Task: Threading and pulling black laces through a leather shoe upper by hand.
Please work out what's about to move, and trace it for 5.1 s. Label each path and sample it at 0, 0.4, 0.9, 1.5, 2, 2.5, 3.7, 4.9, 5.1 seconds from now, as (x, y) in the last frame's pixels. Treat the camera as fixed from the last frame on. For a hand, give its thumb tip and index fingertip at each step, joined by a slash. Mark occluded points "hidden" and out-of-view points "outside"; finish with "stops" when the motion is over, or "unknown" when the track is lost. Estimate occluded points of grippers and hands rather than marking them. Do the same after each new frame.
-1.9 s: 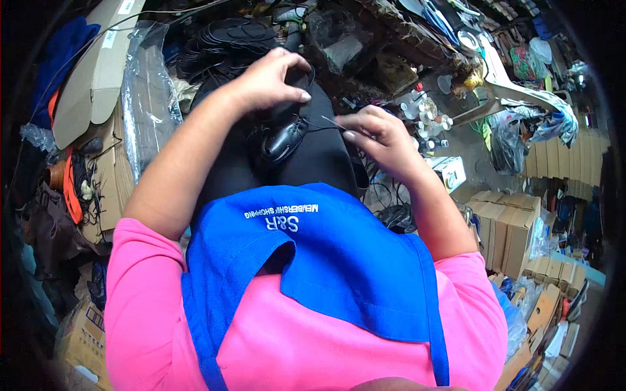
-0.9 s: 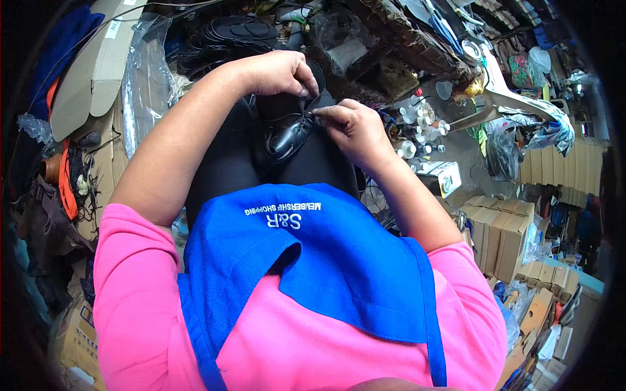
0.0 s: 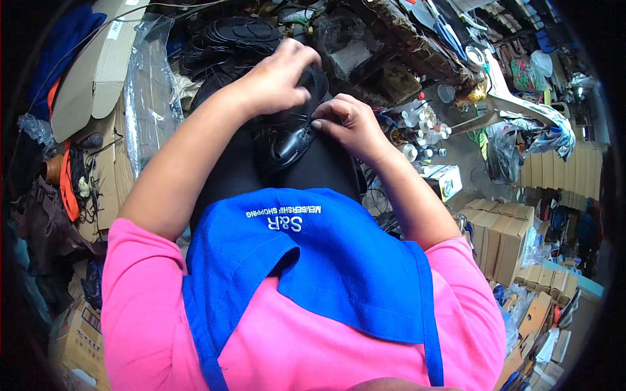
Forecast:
black lace with needle tips: (311, 125) (283, 125) (310, 122) (313, 124) (309, 125) (308, 121) (324, 118) (302, 114) (303, 118)
left hand: (301, 87)/(314, 66) (255, 133)/(265, 126) (280, 116)/(291, 109) (290, 116)/(299, 109) (277, 124)/(290, 115) (297, 119)/(297, 110) (294, 116)/(291, 110) (130, 106)/(138, 90) unknown
right hand: (319, 126)/(316, 115) (333, 134)/(321, 117) (330, 123)/(320, 118) (327, 122)/(315, 116) (323, 133)/(317, 118) (315, 125)/(312, 115) (350, 104)/(354, 93) (385, 142)/(382, 131) (448, 168)/(448, 161)

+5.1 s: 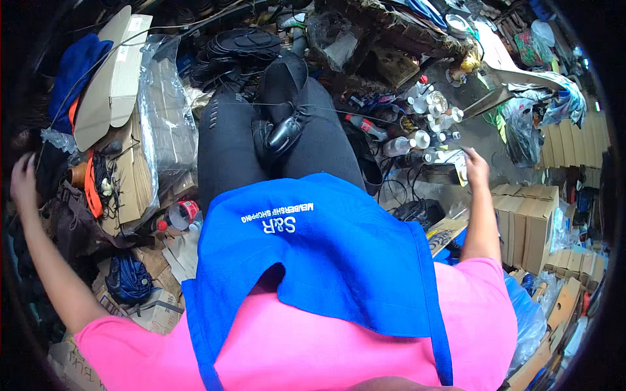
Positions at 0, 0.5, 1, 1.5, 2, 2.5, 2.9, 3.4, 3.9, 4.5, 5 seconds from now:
black leather shoe: (283, 109) (290, 119) (291, 115) (293, 119) (298, 108) (292, 110) (292, 110) (292, 110) (292, 110) (302, 112) (295, 123)
black lace with needle tips: (293, 107) (320, 115) (312, 112) (306, 114) (306, 110) (275, 108) (278, 104) (281, 102) (297, 109) (324, 118) (311, 128)
left hand: (29, 158)/(26, 154) (294, 107)/(307, 82) (298, 105)/(306, 97) (283, 113)/(303, 106) (282, 111)/(287, 93) (229, 117)/(227, 110) (194, 105)/(181, 116) (192, 62)/(192, 82) (179, 110)/(180, 114) (305, 155)/(289, 144) (310, 103)/(313, 79)
right hand: (463, 154)/(462, 147) (336, 111)/(331, 103) (321, 116)/(317, 109) (322, 121)/(319, 119) (327, 113)/(319, 105) (327, 104)/(320, 110) (344, 126)/(350, 131) (395, 84)/(388, 107) (404, 127)/(411, 111) (317, 100)/(334, 94) (311, 129)/(326, 123)

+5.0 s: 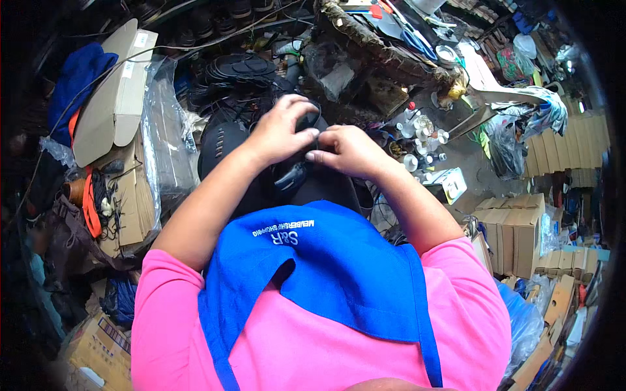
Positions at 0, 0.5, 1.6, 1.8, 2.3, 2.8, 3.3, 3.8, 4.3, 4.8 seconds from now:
black lace with needle tips: (311, 156) (320, 157) (313, 151) (315, 149) (312, 149) (303, 148) (306, 151) (303, 145) (307, 151) (308, 150)
left hand: (310, 132)/(312, 109) (309, 133)/(313, 116) (299, 136)/(312, 131) (302, 137)/(314, 131) (297, 144)/(314, 130) (269, 150)/(279, 139) (273, 153)/(277, 146) (278, 152)/(278, 148) (278, 147)/(286, 140) (284, 148)/(293, 142)
right hand: (312, 158)/(324, 151) (340, 155)/(340, 154) (331, 156)/(323, 146) (326, 154)/(320, 144) (323, 149)/(316, 143) (328, 163)/(313, 146) (332, 157)/(317, 145) (331, 167)/(315, 149) (339, 152)/(316, 144) (337, 149)/(315, 143)

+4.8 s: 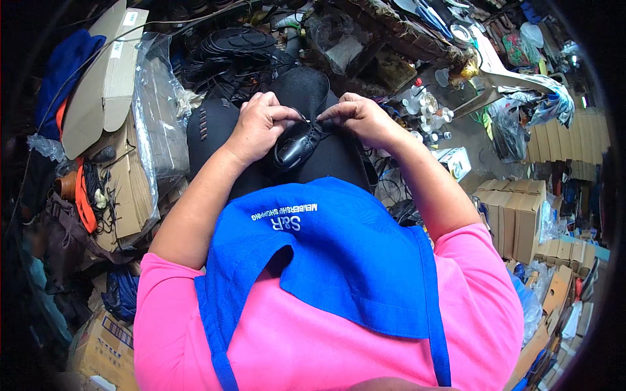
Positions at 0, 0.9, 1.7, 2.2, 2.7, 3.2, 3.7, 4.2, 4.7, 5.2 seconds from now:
black lace with needle tips: (313, 126) (311, 127) (320, 127) (327, 121) (306, 123) (294, 114) (292, 116) (303, 122) (322, 125) (317, 127)
left hand: (287, 124)/(297, 117) (299, 127)/(298, 118) (293, 120)/(296, 113) (290, 122)/(293, 118) (270, 129)/(277, 124) (205, 75)/(215, 69) (80, 124)/(78, 118) (192, 109)/(200, 74) (307, 120)/(310, 106) (304, 127)/(316, 119)
right hand: (345, 124)/(321, 119) (321, 127)/(316, 120) (337, 133)/(341, 131) (367, 106)/(365, 99) (333, 126)/(332, 123) (354, 66)/(343, 70) (405, 138)/(402, 129) (397, 143)/(389, 130) (333, 122)/(331, 115) (331, 134)/(326, 127)

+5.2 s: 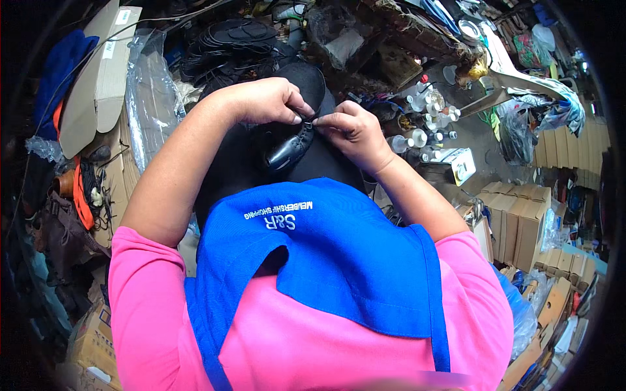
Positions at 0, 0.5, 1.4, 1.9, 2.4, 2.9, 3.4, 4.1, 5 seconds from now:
black lace with needle tips: (311, 125) (306, 120) (275, 115) (284, 115) (310, 122) (316, 123) stops
left hand: (296, 126)/(311, 116) (289, 110)/(308, 87) (194, 124)/(184, 132) (202, 60)/(198, 90) (156, 81)/(167, 91) (313, 111)/(309, 78) (308, 103)/(310, 88) (292, 104)/(310, 99) (297, 111)/(314, 97)
right hand: (326, 133)/(320, 126) (319, 126)/(314, 121) (348, 111)/(357, 118) (376, 88)/(371, 115) (393, 129)/(395, 112) (322, 133)/(327, 126) (337, 127)/(328, 115) (334, 124)/(324, 112) (333, 120)/(321, 112)

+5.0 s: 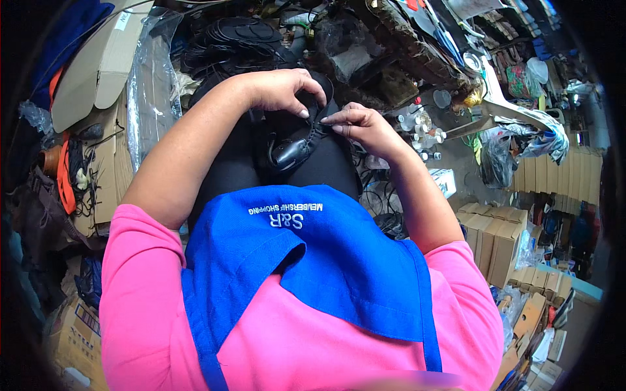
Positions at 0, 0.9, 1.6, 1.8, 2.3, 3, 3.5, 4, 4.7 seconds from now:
black lace with needle tips: (319, 129) (313, 128) (306, 124) (308, 126) (309, 124) (310, 126) (308, 124) (310, 128) (323, 129)
left hand: (302, 117)/(319, 106) (303, 115)/(317, 89) (280, 128)/(287, 122) (279, 125)/(291, 118) (281, 122)/(292, 116) (290, 117)/(299, 112) (284, 124)/(287, 118) (303, 125)/(303, 115) (291, 119)/(291, 113)
right hand: (335, 131)/(324, 121) (322, 129)/(319, 120) (331, 147)/(318, 127) (337, 137)/(320, 123) (343, 130)/(319, 121) (329, 131)/(314, 121) (323, 135)/(316, 121) (315, 129)/(317, 125) (343, 142)/(343, 142)

